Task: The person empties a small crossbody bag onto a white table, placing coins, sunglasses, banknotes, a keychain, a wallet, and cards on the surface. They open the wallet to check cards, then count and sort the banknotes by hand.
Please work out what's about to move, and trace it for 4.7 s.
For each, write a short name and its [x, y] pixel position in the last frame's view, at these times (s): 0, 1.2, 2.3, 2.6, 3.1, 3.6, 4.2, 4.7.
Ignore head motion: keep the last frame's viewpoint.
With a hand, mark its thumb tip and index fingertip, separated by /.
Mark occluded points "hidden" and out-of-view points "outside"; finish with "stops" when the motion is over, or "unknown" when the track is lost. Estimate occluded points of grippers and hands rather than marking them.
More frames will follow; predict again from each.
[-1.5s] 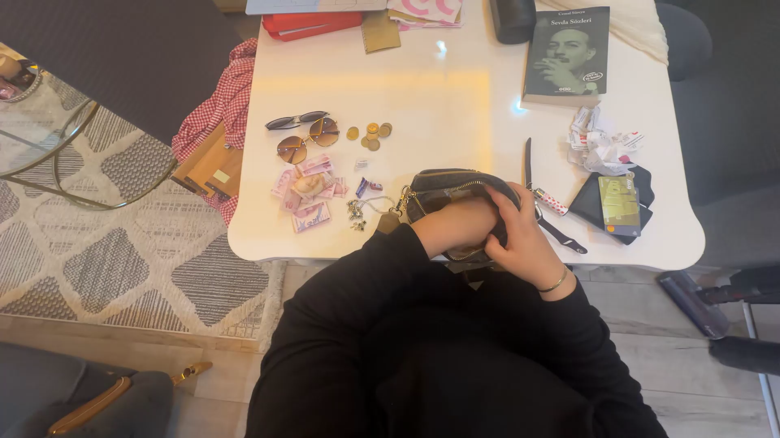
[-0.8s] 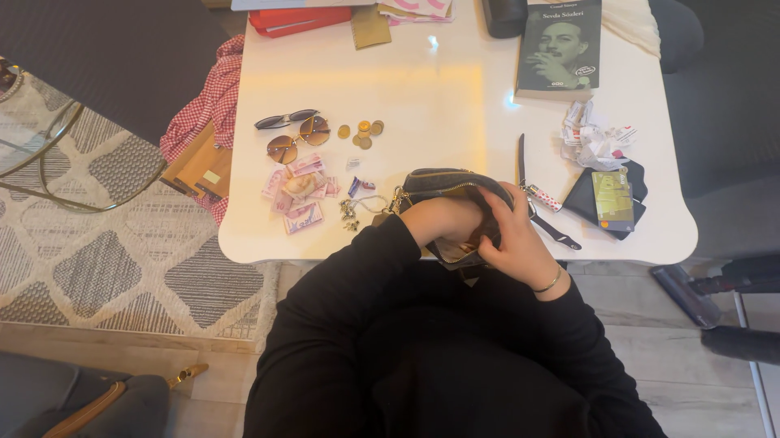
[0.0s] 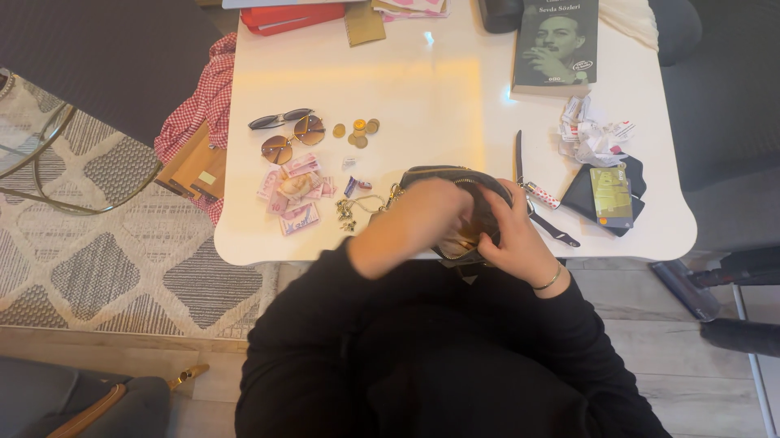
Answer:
left hand: [460, 228]/[463, 219] [353, 129]/[353, 113] [472, 203]/[476, 203] [463, 228]/[472, 223] [454, 232]/[464, 220] [334, 166]/[331, 159] [453, 212]/[458, 204] [488, 196]/[487, 195]

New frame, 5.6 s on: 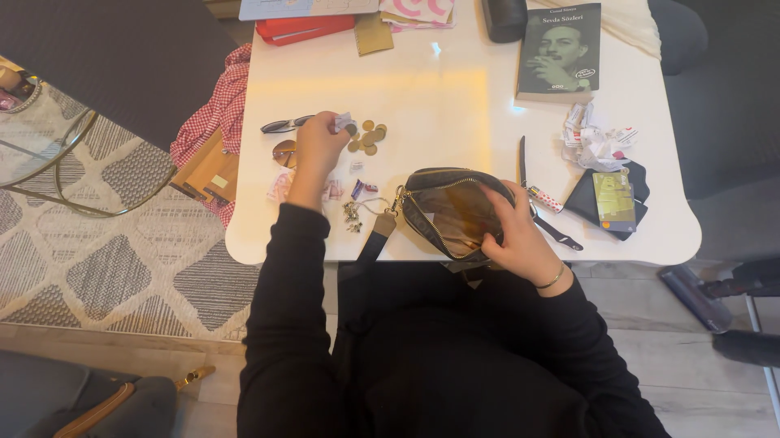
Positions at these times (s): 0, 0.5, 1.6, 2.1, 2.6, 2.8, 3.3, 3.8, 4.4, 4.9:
small black crossbody bag: [459, 212] [457, 212] [467, 219] [460, 218] [458, 218] [459, 218] [458, 218] [458, 216] [479, 230] [456, 219]
crumpled white paper scrap: [342, 122] [354, 124] [562, 152] stops
left hand: [344, 134]/[342, 123] [351, 134]/[347, 125] [565, 116]/[583, 105] [438, 233]/[440, 233] [436, 225]/[436, 219] [438, 226]/[437, 226] [461, 210]/[464, 220] [480, 234]/[478, 238] [592, 117]/[598, 101] [425, 245]/[440, 239]
right hand: [487, 239]/[480, 186] [487, 239]/[479, 187] [487, 244]/[481, 189] [488, 250]/[480, 203] [485, 248]/[478, 201] [487, 248]/[479, 202] [488, 249]/[480, 200] [491, 247]/[481, 197] [493, 245]/[486, 198] [469, 256]/[478, 209]

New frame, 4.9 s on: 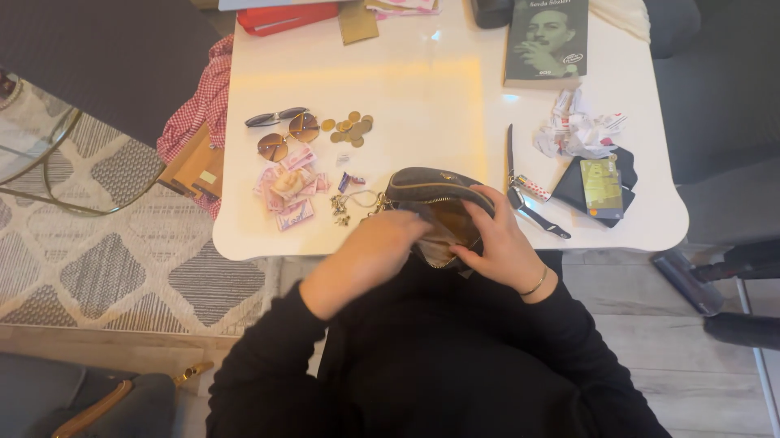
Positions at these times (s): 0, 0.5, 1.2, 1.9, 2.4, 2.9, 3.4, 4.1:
small black crossbody bag: [441, 213] [443, 212] [433, 214] [431, 214] [433, 213] [462, 208] [453, 199] [455, 210]
left hand: [409, 240]/[425, 233] [422, 240]/[428, 241] [403, 234]/[413, 221] [399, 261]/[424, 226] [399, 246]/[411, 238] [426, 243]/[443, 239] [414, 237]/[423, 238] [416, 247]/[424, 248]
right hand: [455, 250]/[463, 202] [471, 234]/[468, 191] [468, 243]/[457, 210] [469, 243]/[457, 210] [465, 236]/[461, 201] [506, 224]/[496, 181] [496, 233]/[480, 189] [489, 233]/[481, 175]

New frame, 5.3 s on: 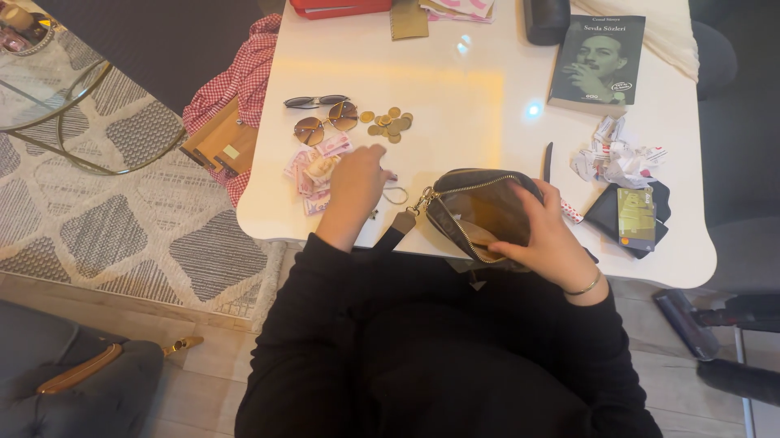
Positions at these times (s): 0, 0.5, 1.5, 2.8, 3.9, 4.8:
small black crossbody bag: [481, 213] [480, 215] [483, 211] [483, 200] [505, 169] [496, 167]
silver charm bracelet: [394, 195] [394, 195] [394, 195] [384, 194] hidden [410, 164]
left hand: [389, 177]/[383, 154] [446, 155]/[445, 128] [478, 241]/[476, 249] [375, 195]/[371, 188] [366, 196]/[357, 191] [401, 139]/[400, 145]
right hand: [490, 248]/[509, 181] [492, 251]/[506, 183] [501, 237]/[505, 182] [494, 230]/[501, 187] [484, 207]/[527, 155] [481, 206]/[512, 160]

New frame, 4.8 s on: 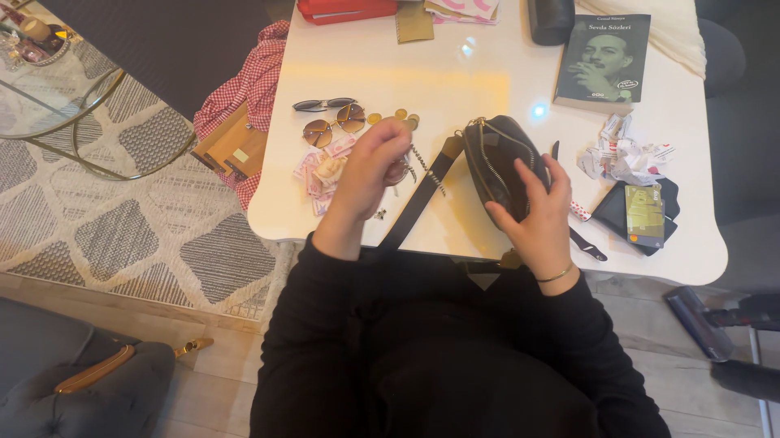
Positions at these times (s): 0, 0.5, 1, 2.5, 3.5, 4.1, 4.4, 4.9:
small black crossbody bag: [502, 167] [527, 161] [515, 171] stops
silver charm bracelet: [416, 163] [435, 166] [469, 191] [473, 204] [473, 209] [496, 203] [472, 211] [467, 203]
left hand: [406, 139]/[405, 145] [417, 108]/[433, 145] [473, 152]/[476, 172] [363, 212]/[366, 206] [466, 219]/[463, 213] [437, 218]/[437, 211] [452, 220]/[456, 209] [455, 213]/[457, 202]
right hand: [487, 206]/[517, 160] [533, 197]/[510, 177] [462, 212]/[466, 190] [470, 209]/[459, 194] [480, 200]/[474, 194] [498, 213]/[491, 181] [481, 213]/[480, 199] [473, 202]/[464, 210]

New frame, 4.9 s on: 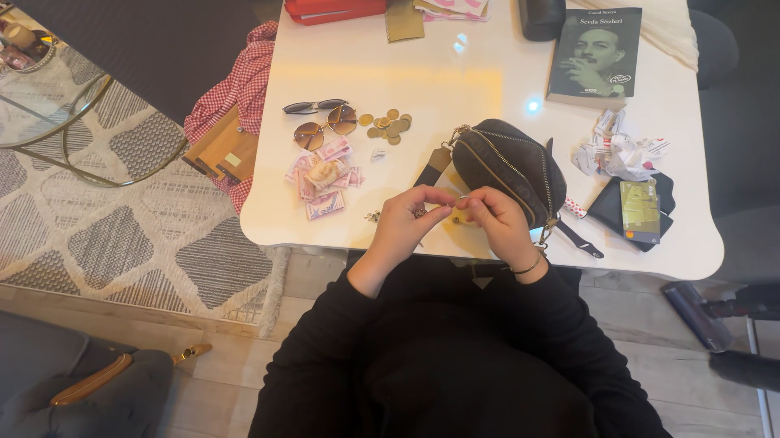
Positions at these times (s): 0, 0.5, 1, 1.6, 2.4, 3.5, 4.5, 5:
silver charm bracelet: [461, 201] [457, 203] [456, 207] [456, 207] [463, 201] [480, 190] [456, 212] [453, 210]
small silver charm: [464, 223] [464, 223] [464, 223] [464, 223] [464, 223] hidden [445, 211] hidden
left hand: [449, 211]/[450, 201] [452, 211]/[455, 194] [450, 212]/[454, 200] [447, 210]/[456, 202] [455, 197]/[460, 195] [469, 245]/[467, 237] [448, 217]/[455, 202] [455, 217]/[459, 201]
right hand: [467, 200]/[458, 208] [465, 202]/[461, 211] [461, 205]/[460, 214] [460, 208]/[457, 212] [465, 207]/[458, 204] [497, 185]/[486, 200] [465, 208]/[462, 203] [456, 216]/[466, 204]

